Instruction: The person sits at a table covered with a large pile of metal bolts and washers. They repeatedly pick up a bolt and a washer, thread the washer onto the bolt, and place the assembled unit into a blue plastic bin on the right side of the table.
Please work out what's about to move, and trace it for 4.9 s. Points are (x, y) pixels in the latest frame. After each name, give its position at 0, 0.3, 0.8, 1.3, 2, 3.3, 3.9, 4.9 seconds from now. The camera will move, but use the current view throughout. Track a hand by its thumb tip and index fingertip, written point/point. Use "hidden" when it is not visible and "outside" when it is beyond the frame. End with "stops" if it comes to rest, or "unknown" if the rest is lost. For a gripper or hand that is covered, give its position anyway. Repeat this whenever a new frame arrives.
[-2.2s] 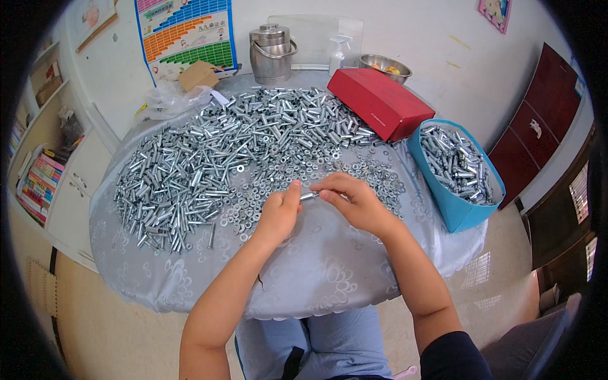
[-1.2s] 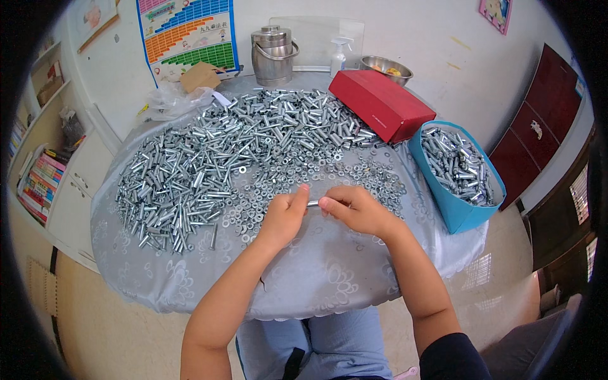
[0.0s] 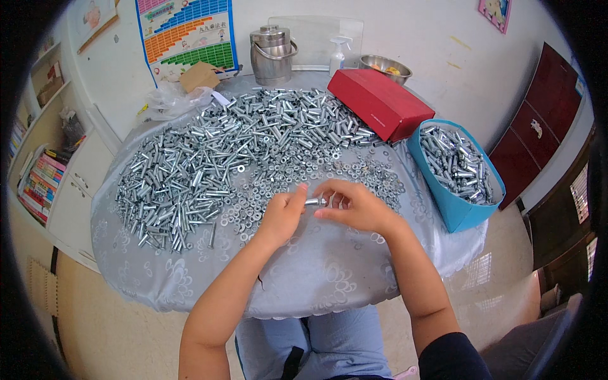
left hand: (304, 186)/(300, 216) (302, 184)/(300, 214) (301, 184)/(300, 215) (302, 184)/(300, 215) (305, 186)/(299, 212) (282, 168)/(299, 197) (253, 160)/(252, 161) (240, 172)/(234, 159)
right hand: (321, 210)/(322, 201) (319, 207)/(321, 201) (318, 213)/(317, 204) (318, 204)/(324, 207) (320, 186)/(337, 208) (440, 131)/(419, 132) (372, 151)/(370, 141) (331, 170)/(331, 164)

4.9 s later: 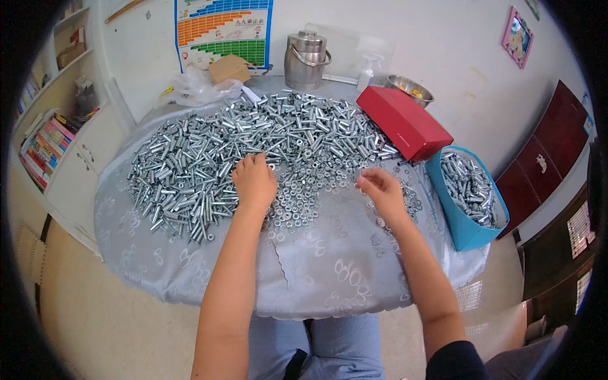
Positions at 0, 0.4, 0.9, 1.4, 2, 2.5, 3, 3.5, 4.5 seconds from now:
silver metal bolt sleeve: (359, 180) (344, 191) (339, 195) (339, 196) (343, 195) (345, 193) (348, 191) (347, 191) (326, 183)
silver threaded bolt: hidden hidden hidden hidden (331, 185) (326, 183) (336, 194) (340, 195) hidden
left hand: (267, 170)/(262, 156) (259, 179)/(263, 161) (262, 171)/(269, 157) (316, 175)/(312, 163) (317, 176)/(315, 164) (314, 174)/(313, 166) (334, 190)/(337, 182) (339, 188)/(343, 195) (321, 173)/(314, 199)
right hand: (360, 180)/(359, 175) (349, 201)/(350, 191) (347, 205)/(346, 196) (345, 205)/(345, 195) (348, 203)/(348, 193) (348, 200)/(348, 189) (351, 195)/(351, 182) (358, 188)/(355, 183) (373, 209)/(373, 200)

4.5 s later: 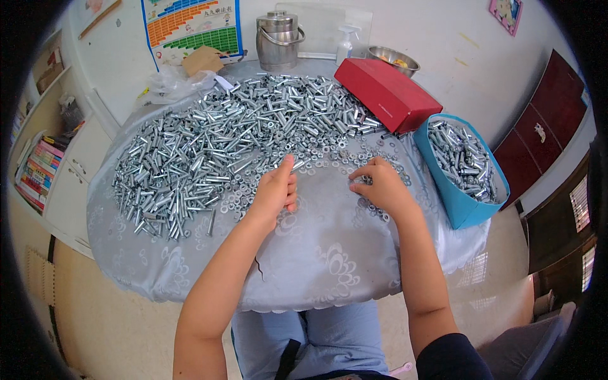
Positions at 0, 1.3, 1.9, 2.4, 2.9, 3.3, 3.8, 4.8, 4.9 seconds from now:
silver metal bolt sleeve: (297, 165) (302, 166) (308, 170) (314, 174) (312, 175) (314, 175) (314, 175) (309, 172) (309, 171)
small metal washer: hidden (344, 174) (333, 167) (328, 169) (328, 170) (324, 171) (324, 172) (318, 168) (318, 167)
left hand: (291, 155)/(286, 184) (294, 153)/(288, 183) (302, 157)/(292, 187) (308, 161)/(296, 190) (307, 161)/(292, 191) (307, 162)/(295, 191) (307, 160)/(293, 191) (303, 158)/(291, 190) (301, 157)/(290, 189)
right hand: (356, 188)/(356, 179) (347, 178)/(350, 170) (336, 172)/(339, 168) (331, 172)/(333, 166) (333, 171)/(332, 166) (329, 174)/(328, 166) (332, 175)/(326, 167) (365, 159)/(364, 151) (370, 166)/(370, 158)

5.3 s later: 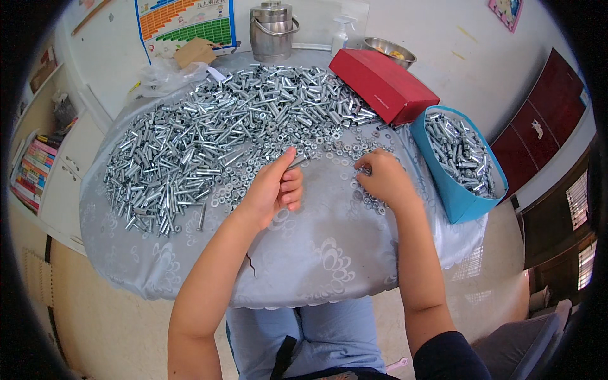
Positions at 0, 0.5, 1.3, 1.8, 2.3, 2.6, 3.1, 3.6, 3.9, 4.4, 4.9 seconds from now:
silver metal bolt sleeve: (300, 162) (298, 162) (310, 168) (312, 167) (315, 171) (319, 177) (312, 178) (308, 177) (312, 180) (308, 176) (308, 178)
small metal washer: (309, 158) (307, 157) (319, 167) (320, 166) hidden hidden hidden hidden hidden hidden hidden
small metal nut: hidden hidden (328, 160) (326, 164) (328, 170) (329, 177) (325, 178) (322, 178) (324, 182) (322, 180) (320, 178)
right hand: (363, 176)/(362, 168) (364, 176)/(365, 171) (330, 166)/(329, 155) (330, 168)/(325, 158) (329, 162)/(326, 175) (324, 172)/(332, 194) (322, 173)/(321, 195) (321, 173)/(321, 191) (321, 176)/(321, 187) (315, 186)/(317, 188) (316, 184)/(319, 181)

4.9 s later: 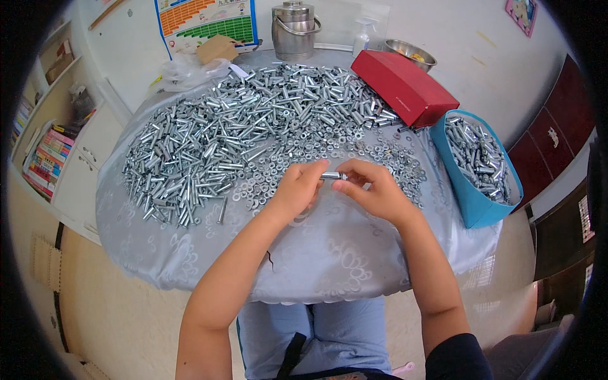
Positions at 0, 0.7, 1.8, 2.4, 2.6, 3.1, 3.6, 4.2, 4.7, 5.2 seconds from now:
silver metal bolt sleeve: (332, 176) (337, 181) (334, 176) (335, 178) (336, 176) (336, 176) (337, 177) (347, 162) hidden hidden
left hand: (326, 160)/(319, 186) (330, 163)/(325, 191) (331, 159)/(320, 191) (330, 159)/(325, 188) (332, 160)/(321, 189) (331, 160)/(321, 187) (331, 159)/(323, 194) (321, 150)/(319, 188) (275, 131)/(295, 165) (264, 141)/(267, 137)
right hand: (340, 182)/(342, 179) (341, 181)/(345, 195) (340, 176)/(344, 194) (339, 183)/(342, 195) (342, 175)/(343, 190) (338, 178)/(341, 184) (344, 171)/(349, 196) (365, 152)/(376, 177) (475, 128)/(467, 128) (422, 126)/(419, 133)

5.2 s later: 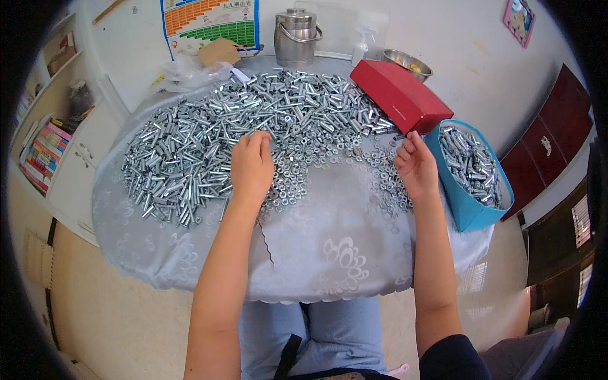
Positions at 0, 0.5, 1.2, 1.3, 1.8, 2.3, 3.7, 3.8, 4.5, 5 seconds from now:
silver metal bolt sleeve: hidden hidden (332, 126) (332, 127) (346, 163) (350, 170) (340, 173) (339, 174) (333, 180) (333, 182)
silver threaded bolt: hidden hidden hidden hidden (300, 163) (329, 168) (327, 178) (326, 180) (321, 186) (317, 189)
left hand: (265, 144)/(267, 140) (263, 165)/(267, 150) (264, 165)/(270, 154) (264, 161)/(268, 151) (303, 144)/(305, 135) (333, 173)/(336, 162) (326, 165)/(327, 168) (326, 165)/(327, 168) (325, 163)/(327, 171) (318, 156)/(327, 167)
right hand: (416, 134)/(413, 140) (365, 152)/(367, 150) (333, 133)/(338, 125) (334, 132)/(339, 125) (350, 172)/(350, 163) (359, 163)/(352, 160) (352, 166)/(346, 164) (352, 166)/(346, 165) (345, 176)/(339, 171) (343, 181)/(337, 173)

